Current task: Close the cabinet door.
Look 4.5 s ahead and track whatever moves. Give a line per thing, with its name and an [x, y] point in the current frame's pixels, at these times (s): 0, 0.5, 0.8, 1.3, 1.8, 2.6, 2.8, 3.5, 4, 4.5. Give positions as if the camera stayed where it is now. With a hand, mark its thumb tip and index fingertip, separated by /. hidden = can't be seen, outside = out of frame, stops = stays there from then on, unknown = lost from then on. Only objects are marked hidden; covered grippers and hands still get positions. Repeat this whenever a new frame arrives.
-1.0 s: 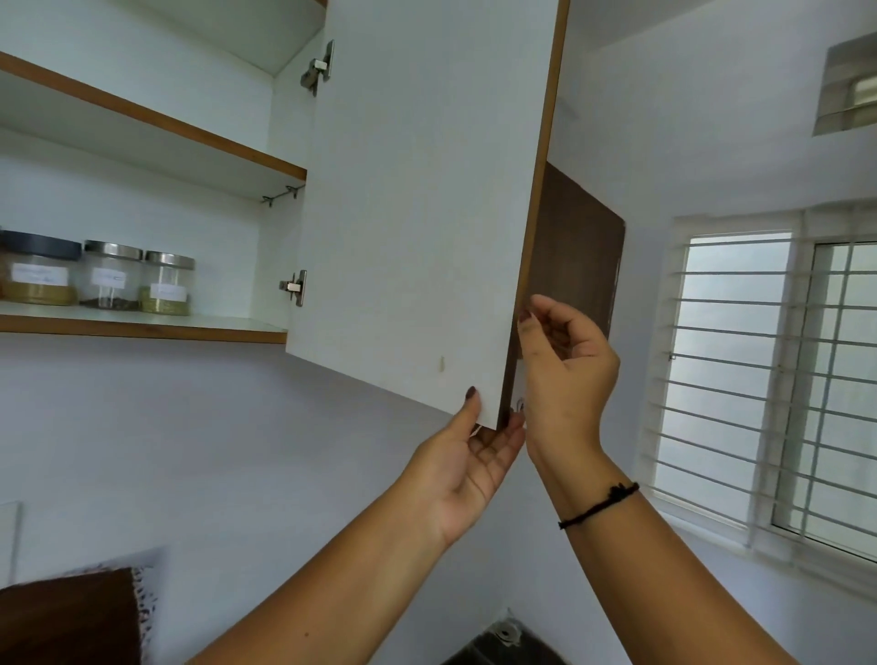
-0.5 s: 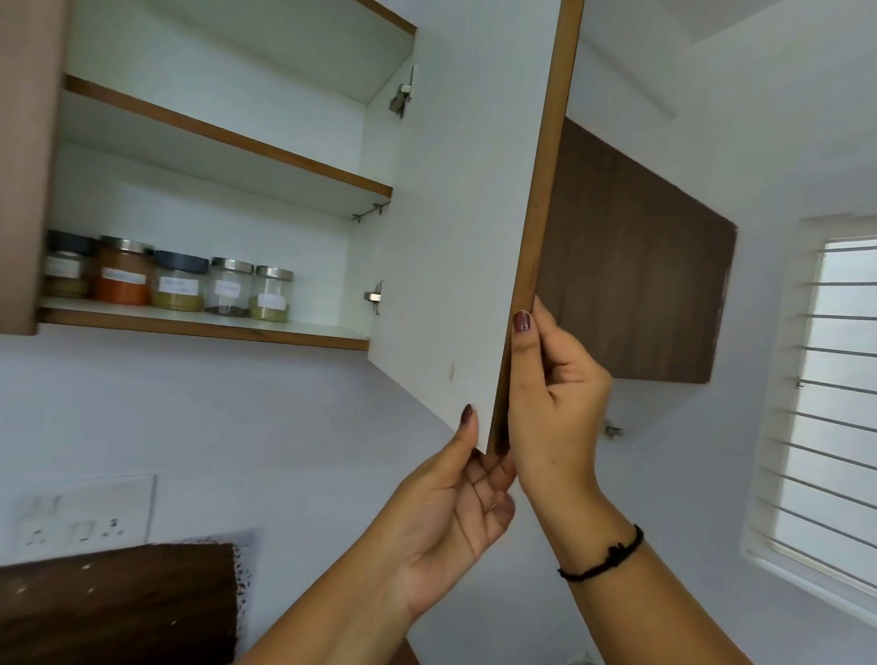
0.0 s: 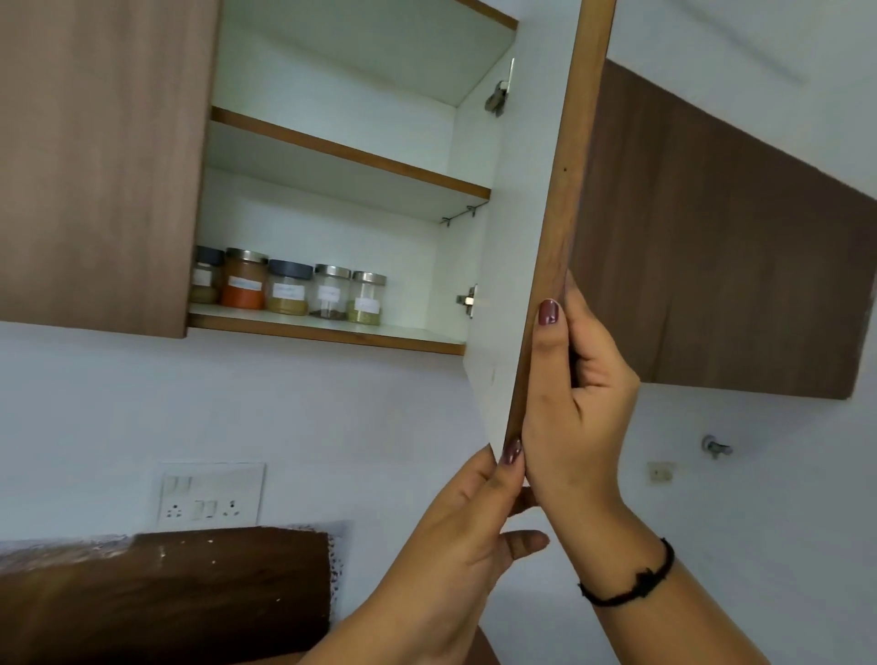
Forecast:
brown wooden cabinet door with white inner face: [534, 199] [418, 168] [378, 172] [343, 165] [341, 178] [352, 183] [348, 183] [353, 176] [360, 168] [360, 168]
left hand: [525, 460]/[555, 438] [293, 384]/[352, 385] [222, 366]/[303, 377] [177, 332]/[239, 336] [191, 350]/[230, 348] [194, 337]/[208, 365] [192, 336]/[204, 362] [137, 352]/[144, 365] [133, 285]/[112, 224] [168, 300]/[129, 226]
right hand: [555, 312]/[563, 264] [297, 292]/[349, 228] [223, 290]/[271, 221] [177, 308]/[205, 243] [167, 333]/[200, 282] [177, 362]/[213, 309] [172, 361]/[213, 309] [165, 370]/[216, 318] [166, 374]/[212, 319] [166, 380]/[217, 324]

